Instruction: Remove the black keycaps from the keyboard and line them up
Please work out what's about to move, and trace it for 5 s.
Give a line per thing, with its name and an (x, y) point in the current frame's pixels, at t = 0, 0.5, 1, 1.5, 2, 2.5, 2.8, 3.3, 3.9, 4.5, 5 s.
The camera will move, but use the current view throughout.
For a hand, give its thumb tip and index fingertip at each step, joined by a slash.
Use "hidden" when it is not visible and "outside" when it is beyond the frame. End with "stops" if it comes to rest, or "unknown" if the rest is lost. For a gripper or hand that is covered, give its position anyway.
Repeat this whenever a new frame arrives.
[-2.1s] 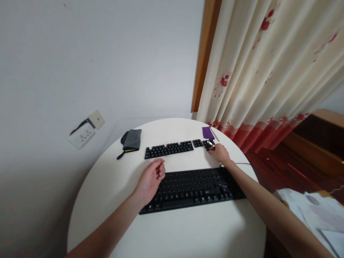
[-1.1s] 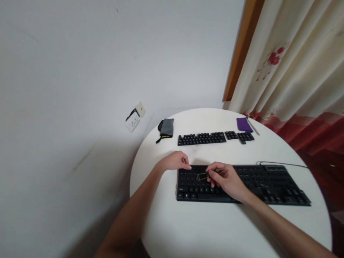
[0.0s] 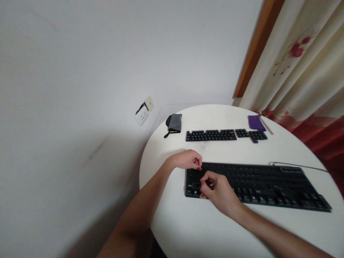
wire keycap puller: (205, 183) (194, 178) (200, 181) (214, 170) (227, 160) (225, 160) stops
wide black keycap: (191, 186) (194, 181) (198, 177) (201, 174) (215, 158) (196, 141) (192, 146) (191, 143) stops
left hand: (201, 171)/(199, 170) (197, 170)/(198, 170) (200, 170)/(199, 170) (204, 157)/(204, 159) (213, 162)/(213, 159) (193, 144)/(193, 142) (188, 147)/(188, 146) (189, 144)/(189, 143) (189, 144)/(189, 141) (188, 144)/(184, 133) (189, 144)/(184, 133)
right hand: (201, 185)/(202, 187) (192, 181)/(189, 185) (197, 183)/(195, 186) (207, 170)/(208, 174) (219, 157)/(220, 161) (219, 158)/(219, 161) (218, 158)/(218, 162) stops

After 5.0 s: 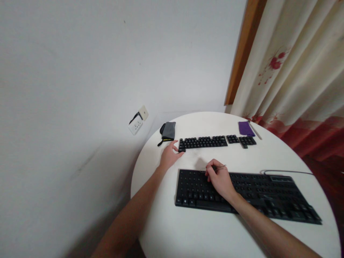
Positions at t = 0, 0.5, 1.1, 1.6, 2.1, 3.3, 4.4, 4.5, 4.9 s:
wire keycap puller: (214, 168) (214, 168) (214, 168) (202, 183) (198, 186) (216, 170) (217, 169) (217, 169) (214, 166)
left hand: (182, 152)/(178, 141) (182, 152)/(177, 141) (180, 148)/(176, 142) (193, 160)/(195, 161) (199, 177)/(202, 172) (197, 163)/(203, 163) (203, 169)/(205, 165) (203, 169)/(204, 166) (199, 164)/(198, 159)
right hand: (207, 166)/(208, 171) (207, 167)/(207, 171) (207, 166)/(208, 172) (193, 182)/(197, 190) (189, 187)/(194, 196) (210, 163)/(208, 173) (210, 162)/(208, 171) (211, 161)/(209, 170) (213, 162)/(208, 167)

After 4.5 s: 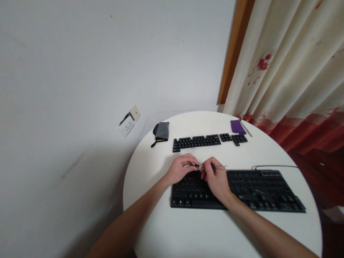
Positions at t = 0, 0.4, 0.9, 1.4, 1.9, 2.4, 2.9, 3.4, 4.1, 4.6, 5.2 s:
wire keycap puller: (212, 168) (209, 166) (204, 170) (189, 153) (189, 153) (186, 148) (184, 147) (190, 144) (206, 179) (203, 186) (195, 193)
small black keycap: (197, 166) (193, 161) (195, 165) (188, 157) (185, 155) (184, 151) stops
left hand: (198, 168)/(199, 166) (194, 164)/(193, 159) (196, 168)/(193, 161) (159, 140)/(164, 145) (161, 139)/(165, 146) (161, 140)/(166, 146) (162, 140)/(166, 146) (162, 140)/(166, 146) (174, 146)/(178, 153) (176, 146)/(179, 154) (178, 148)/(181, 155)
right hand: (205, 161)/(204, 170) (207, 161)/(203, 167) (198, 170)/(195, 168) (191, 158)/(192, 159) (189, 158)/(191, 159) (187, 154)/(188, 155) (186, 152)/(186, 154) (187, 146)/(188, 150) (202, 174)/(204, 179) (193, 185)/(198, 192) (188, 191)/(193, 199)

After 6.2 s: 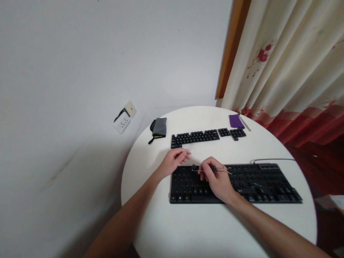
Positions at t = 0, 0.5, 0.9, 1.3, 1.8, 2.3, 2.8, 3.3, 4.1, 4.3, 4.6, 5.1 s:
wire keycap puller: (210, 169) (211, 171) (207, 175) (213, 165) (210, 167) (205, 167) (190, 148) (188, 145) (186, 144) (186, 144) (186, 143) (216, 145)
small black keycap: (195, 168) (196, 167) (196, 169) (198, 167) (195, 163) (196, 165) (188, 150) (186, 148) (184, 146) stops
left hand: (187, 153)/(190, 155) (197, 171)/(197, 163) (198, 177)/(197, 167) (200, 172)/(200, 166) (197, 169)/(195, 162) (191, 159)/(191, 154) (164, 139)/(169, 143) (163, 139)/(168, 143) (164, 139)/(169, 143) (164, 139)/(169, 143) (164, 139)/(169, 143) (178, 146)/(180, 152)
right hand: (203, 164)/(202, 172) (203, 166)/(201, 173) (200, 170)/(200, 176) (205, 159)/(205, 168) (205, 164)/(199, 165) (200, 168)/(198, 166) (189, 152)/(190, 151) (189, 150)/(191, 151) (187, 148)/(188, 149) (187, 148)/(188, 149) (187, 147)/(188, 148) (212, 138)/(206, 149)

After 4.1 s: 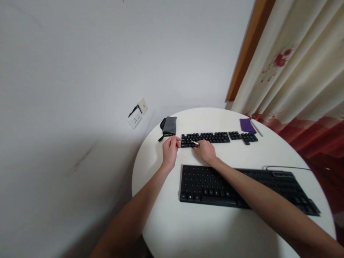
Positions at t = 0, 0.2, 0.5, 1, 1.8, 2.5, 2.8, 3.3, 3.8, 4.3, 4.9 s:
wire keycap puller: (196, 143) (196, 143) (196, 142) (229, 147) (236, 156) (238, 156) (237, 157) (234, 161) (233, 163) stops
left hand: (176, 136)/(181, 141) (177, 137)/(181, 141) (176, 137)/(180, 141) (189, 145)/(191, 151) (192, 149)/(193, 154) stops
right hand: (196, 147)/(197, 149) (197, 147)/(197, 149) (196, 147)/(197, 148) (226, 139)/(219, 150) (232, 147)/(224, 158) (233, 147)/(226, 159) (232, 148)/(225, 160) (231, 150)/(225, 163) (229, 151)/(223, 164) stops

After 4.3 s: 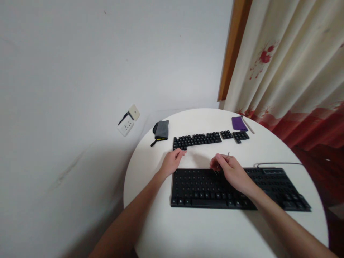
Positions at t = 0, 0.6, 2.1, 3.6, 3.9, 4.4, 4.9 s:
wire keycap puller: (220, 166) (220, 165) (188, 158) (199, 155) (206, 185) (200, 188) (208, 186)
left hand: (183, 152)/(185, 157) (183, 152)/(184, 157) (174, 149)/(175, 157) (175, 149)/(175, 158) (182, 152)/(182, 161) (194, 167)/(191, 174) (194, 167)/(191, 174)
right hand: (215, 154)/(211, 168) (215, 154)/(211, 168) (190, 159)/(186, 155) (195, 151)/(192, 155) (203, 175)/(205, 186) (194, 185)/(196, 196) (199, 181)/(202, 192)

